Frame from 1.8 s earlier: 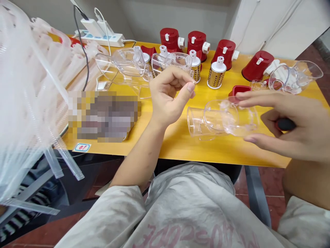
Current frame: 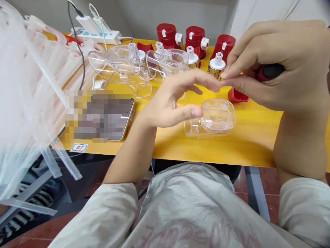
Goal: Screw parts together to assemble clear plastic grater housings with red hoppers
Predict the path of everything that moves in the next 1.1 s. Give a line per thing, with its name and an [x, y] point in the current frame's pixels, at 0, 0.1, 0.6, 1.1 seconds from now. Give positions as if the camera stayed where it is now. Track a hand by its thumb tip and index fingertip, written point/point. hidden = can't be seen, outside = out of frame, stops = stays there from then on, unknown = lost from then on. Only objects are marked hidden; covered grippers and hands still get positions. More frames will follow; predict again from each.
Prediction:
clear plastic oval lid: [219, 114] [219, 114] [215, 112] [212, 109]
red and black screwdriver: [271, 72] [277, 65] [273, 64] [253, 78]
small metal screw: [220, 80] [228, 76] [227, 77] [221, 95]
left hand: [204, 120]/[221, 89] [198, 143]/[218, 105] [201, 126]/[215, 103] [199, 123]/[213, 100]
right hand: [232, 77]/[223, 77] [241, 72]/[224, 74] [232, 75]/[229, 71] [225, 93]/[223, 92]

